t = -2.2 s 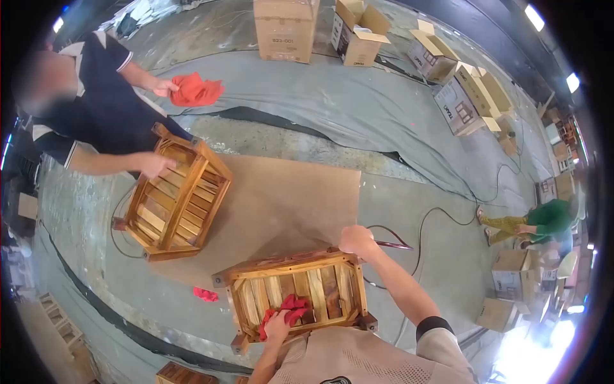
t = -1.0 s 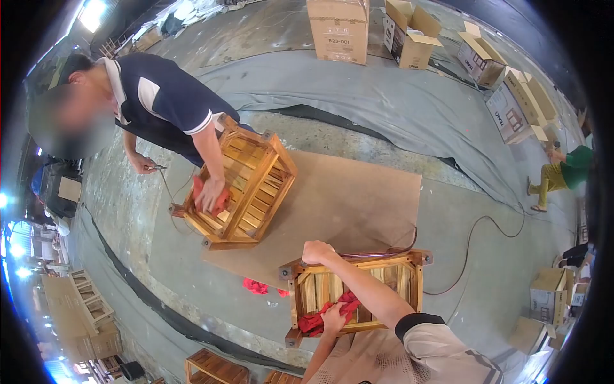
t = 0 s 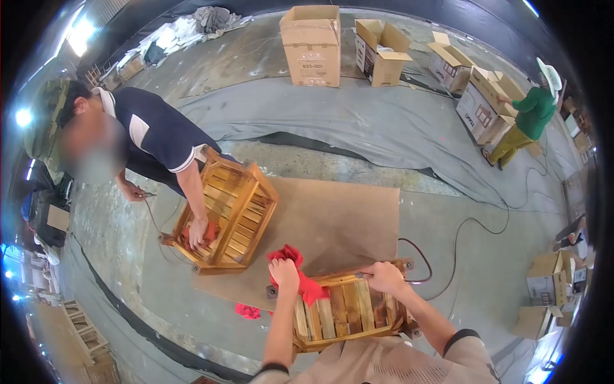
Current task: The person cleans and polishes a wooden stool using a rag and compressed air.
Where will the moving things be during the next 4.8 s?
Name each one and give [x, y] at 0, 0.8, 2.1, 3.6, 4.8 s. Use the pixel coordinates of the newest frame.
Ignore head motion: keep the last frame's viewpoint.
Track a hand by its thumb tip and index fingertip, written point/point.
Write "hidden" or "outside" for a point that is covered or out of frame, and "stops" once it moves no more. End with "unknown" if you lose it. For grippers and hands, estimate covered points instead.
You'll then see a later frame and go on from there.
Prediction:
red rag: [296, 276] [390, 270] [309, 289] [308, 321] [280, 351]
metal air nozzle with hose: [363, 276] [425, 324] [421, 269] [271, 295] [351, 334]
left hand: [292, 266]/[286, 263] [384, 257]/[385, 252] [316, 284]/[301, 273] [326, 328]/[315, 316] [286, 361]/[272, 355]
right hand: [368, 276]/[362, 274] [430, 334]/[431, 326] [432, 268]/[429, 264] [275, 292]/[272, 286] [358, 336]/[356, 327]

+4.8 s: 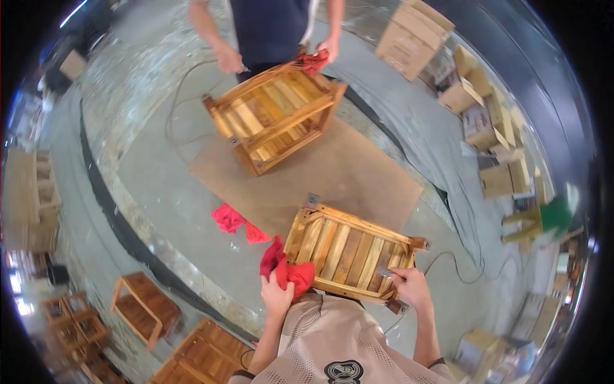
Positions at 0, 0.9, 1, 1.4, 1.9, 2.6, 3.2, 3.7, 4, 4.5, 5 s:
red rag: [287, 270] [280, 324] [282, 330] [280, 342] [281, 336] [373, 307] [321, 246] [380, 280] [350, 267] [316, 289] [309, 245]
metal air nozzle with hose: [386, 274] [384, 319] [384, 317] [322, 308] [355, 324] [402, 343] [384, 324] [375, 334] [369, 293] [310, 223] [330, 269]
left hand: [288, 284]/[275, 271] [280, 328]/[276, 321] [281, 331]/[277, 324] [282, 345]/[277, 336] [281, 342]/[272, 329] [382, 310]/[378, 292] [332, 246]/[322, 239] [382, 299]/[385, 292] [345, 283]/[349, 274] [323, 293]/[312, 286] [317, 217]/[307, 212]
right hand: [393, 278]/[391, 269] [382, 323]/[378, 326] [381, 322]/[377, 324] [323, 316]/[323, 316] [329, 326]/[331, 323] [401, 351]/[401, 344] [387, 333]/[388, 323] [377, 345]/[379, 337] [368, 301]/[370, 296] [310, 229]/[311, 227] [331, 277]/[332, 273]

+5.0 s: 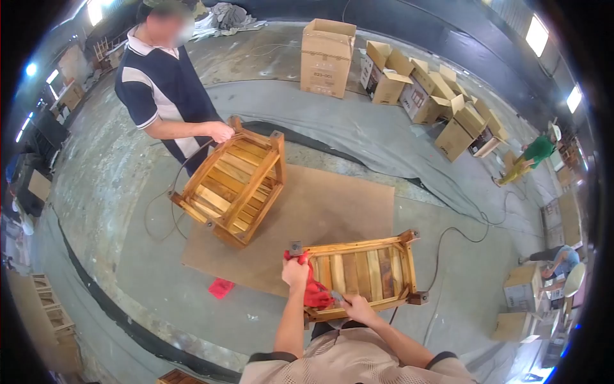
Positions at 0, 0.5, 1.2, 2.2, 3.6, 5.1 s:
red rag: [311, 285] [310, 281] [290, 290] [304, 296] [381, 278] [340, 347]
metal air nozzle with hose: [337, 297] [392, 317] [434, 316] [418, 314] [445, 311] [416, 303]
left hand: [306, 259]/[296, 259] [302, 260]/[287, 260] [271, 288]/[268, 289] [315, 284]/[300, 290] [385, 297]/[381, 286] [328, 360]/[329, 348]
right hand: [341, 303]/[340, 299] [395, 325]/[395, 316] [439, 321]/[437, 315] [426, 319]/[420, 312] [451, 316]/[446, 312] [412, 303]/[413, 301]

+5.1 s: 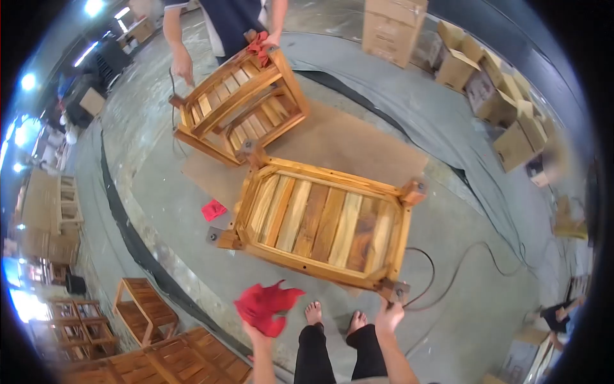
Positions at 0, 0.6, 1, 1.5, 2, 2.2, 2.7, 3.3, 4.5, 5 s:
red rag: [266, 306] [269, 242] [262, 279] [323, 258] [324, 260] [324, 261] [325, 263] [334, 262] [359, 247] [312, 284]
metal air nozzle with hose: [391, 301] [394, 282] [386, 292] [376, 266] [378, 266] [378, 266] [380, 266] [380, 269] [378, 277] [308, 280]
left hand: [240, 312]/[252, 300] [252, 257]/[254, 244] [266, 276]/[257, 271] [335, 261]/[332, 254] [334, 262]/[332, 256] [334, 262]/[333, 256] [334, 263]/[333, 257] [344, 267]/[345, 260] [375, 253]/[379, 250] [318, 292]/[316, 285]
right hand: [387, 298]/[390, 296] [404, 274]/[404, 269] [393, 287]/[394, 285] [380, 270]/[380, 268] [380, 259]/[380, 258] [381, 266]/[381, 266] [386, 269]/[385, 266] [388, 270]/[385, 267] [386, 281]/[384, 277] [317, 280]/[315, 277]

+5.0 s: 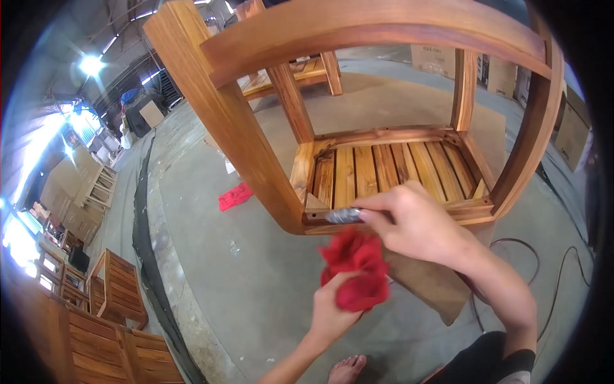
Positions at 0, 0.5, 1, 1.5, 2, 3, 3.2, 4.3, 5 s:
red rag: [355, 269] [308, 360] [307, 353] [306, 227] [303, 209] [360, 218] [410, 216] [425, 209] [334, 202]
metal air nozzle with hose: [343, 216] [313, 227] [316, 201] [326, 175] [394, 232] [478, 217] [444, 237] [506, 236] [443, 127]
left hand: [365, 294]/[363, 273] [301, 363]/[293, 352] [299, 358]/[291, 346] [330, 246]/[303, 212] [331, 195]/[330, 198] [370, 242]/[371, 220] [438, 240]/[442, 217] [449, 229]/[455, 198] [369, 216]/[350, 194]
right hand: [370, 216]/[364, 213] [325, 231]/[321, 226] [333, 191]/[331, 192] [341, 179]/[337, 173] [417, 253]/[411, 233] [493, 246]/[494, 221] [465, 260]/[464, 236] [520, 258]/[521, 241] [444, 130]/[448, 129]

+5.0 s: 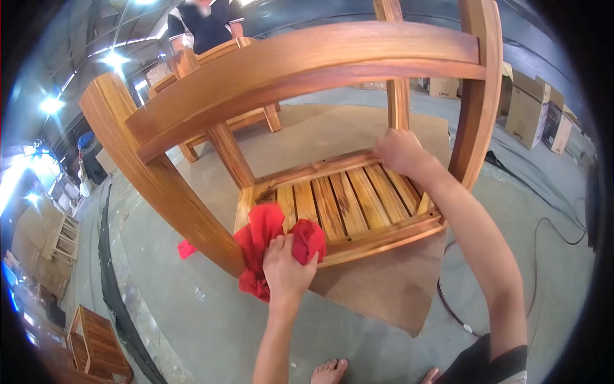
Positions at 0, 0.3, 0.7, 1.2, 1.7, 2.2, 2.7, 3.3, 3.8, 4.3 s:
red rag: [275, 246] [276, 251] [279, 250] [279, 251] [275, 248] [382, 155] [343, 158] [363, 149] [373, 152] [371, 157]
metal air nozzle with hose: [375, 152] [359, 153] [376, 145] [367, 153] [374, 155] [409, 217] [421, 215] [443, 208] [458, 212] [429, 215]
left hand: [312, 253]/[290, 235] [312, 257]/[296, 244] [315, 256]/[297, 245] [313, 257]/[297, 244] [308, 256]/[292, 243] [379, 139]/[367, 131] [356, 155]/[344, 155] [385, 139]/[379, 128] [403, 151]/[395, 150] [396, 151]/[390, 152]
right hand: [376, 155]/[382, 152] [362, 150]/[373, 147] [373, 136]/[382, 133] [370, 146]/[379, 146] [375, 156]/[385, 159] [421, 236]/[431, 233] [435, 241]/[442, 223] [456, 235]/[463, 216] [474, 243]/[480, 220] [441, 246]/[448, 226]

